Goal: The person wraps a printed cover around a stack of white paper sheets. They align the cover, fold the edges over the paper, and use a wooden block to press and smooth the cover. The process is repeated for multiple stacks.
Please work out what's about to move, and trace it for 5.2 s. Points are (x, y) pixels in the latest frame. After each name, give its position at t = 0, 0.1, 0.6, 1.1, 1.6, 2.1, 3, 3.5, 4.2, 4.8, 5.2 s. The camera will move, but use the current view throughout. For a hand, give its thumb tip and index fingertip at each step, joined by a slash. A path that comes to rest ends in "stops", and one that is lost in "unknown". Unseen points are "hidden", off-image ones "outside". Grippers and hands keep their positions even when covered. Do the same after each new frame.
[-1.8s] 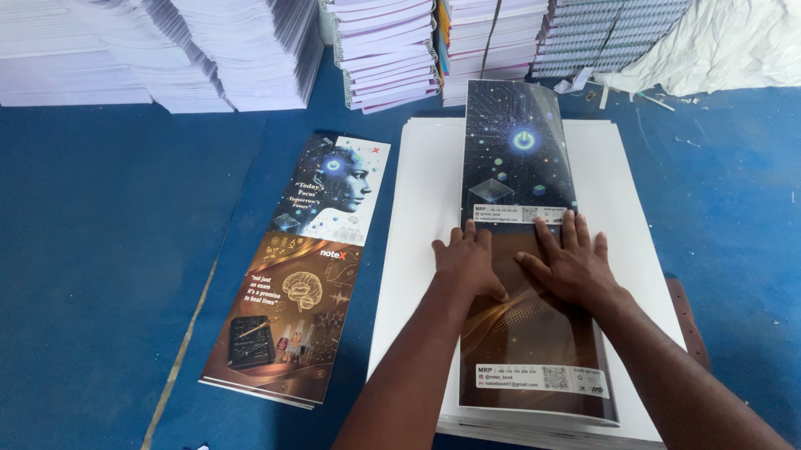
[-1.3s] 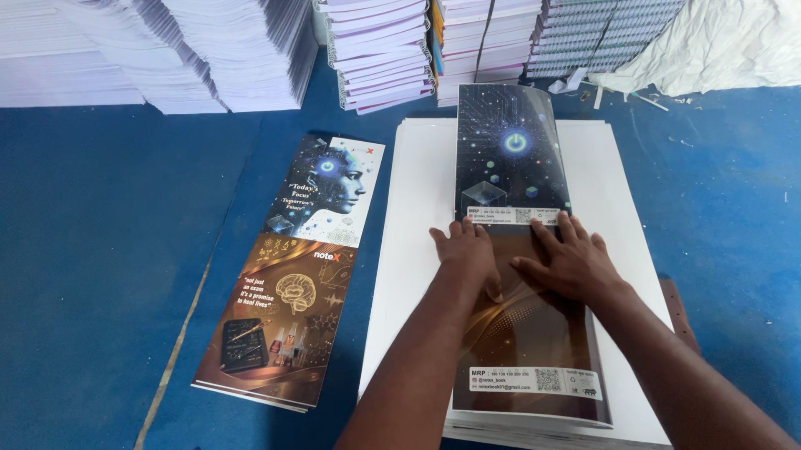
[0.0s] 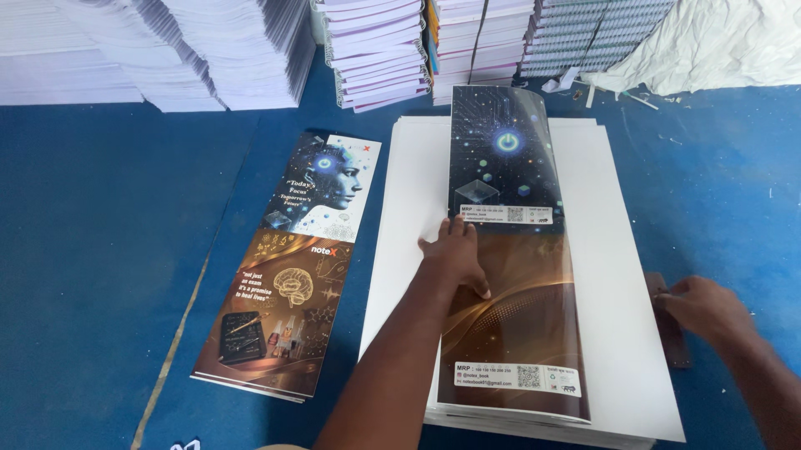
dark brown wooden block: (667, 320) (667, 320) (672, 295) (690, 221) (562, 259) (571, 265) (572, 221) (574, 203) (571, 185) (570, 165) (569, 159)
left hand: (483, 299)/(467, 223) (483, 299)/(467, 224) (483, 300)/(466, 225) (484, 301)/(466, 225) (484, 303)/(467, 226) (480, 311)/(486, 232) stops
right hand: (658, 301)/(679, 297) (655, 306)/(677, 300) (669, 284)/(670, 274) (689, 227)/(700, 200) (556, 265)/(542, 244) (559, 270)/(549, 246) (562, 229)/(552, 206) (560, 212)/(554, 190) (560, 195)/(555, 175) (557, 177)/(553, 156) (557, 166)/(557, 145)

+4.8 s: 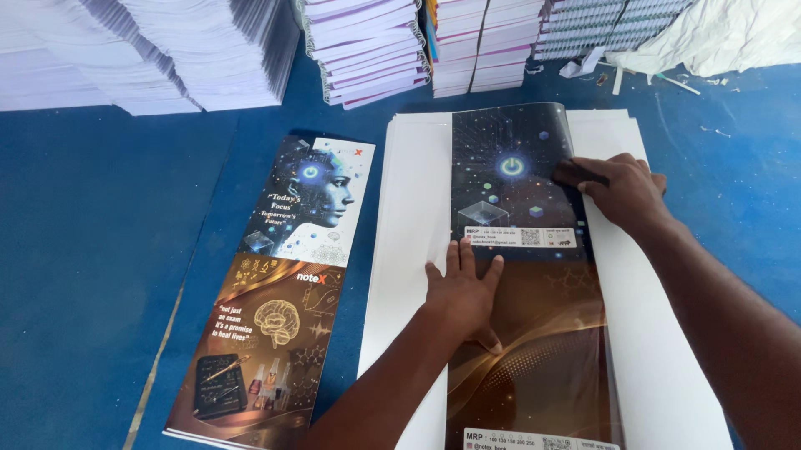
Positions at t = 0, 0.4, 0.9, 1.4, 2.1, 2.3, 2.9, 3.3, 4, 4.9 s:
dark brown wooden block: (598, 179) (597, 171) (589, 150) (586, 142) (591, 131) (593, 131) (586, 160) (584, 176) (581, 205) (584, 232)
right hand: (581, 188)/(575, 162) (580, 174)/(579, 149) (573, 155)/(579, 129) (569, 144)/(579, 119) (573, 132)/(581, 111) (574, 133)/(583, 113) (569, 162)/(573, 140) (568, 178)/(568, 155) (567, 210)/(566, 184) (569, 240)/(569, 212)

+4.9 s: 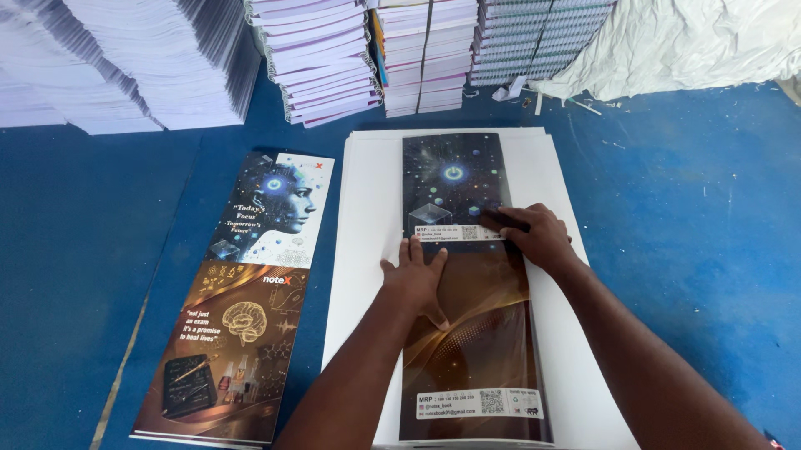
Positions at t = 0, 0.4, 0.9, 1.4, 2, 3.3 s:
dark brown wooden block: (516, 226) (521, 241) (527, 251) (527, 265) (531, 280) (537, 318)
right hand: (504, 233)/(503, 210) (508, 245)/(506, 222) (513, 259)/(509, 234) (515, 272)/(510, 248) (518, 288)/(512, 261) (530, 328)/(515, 304)

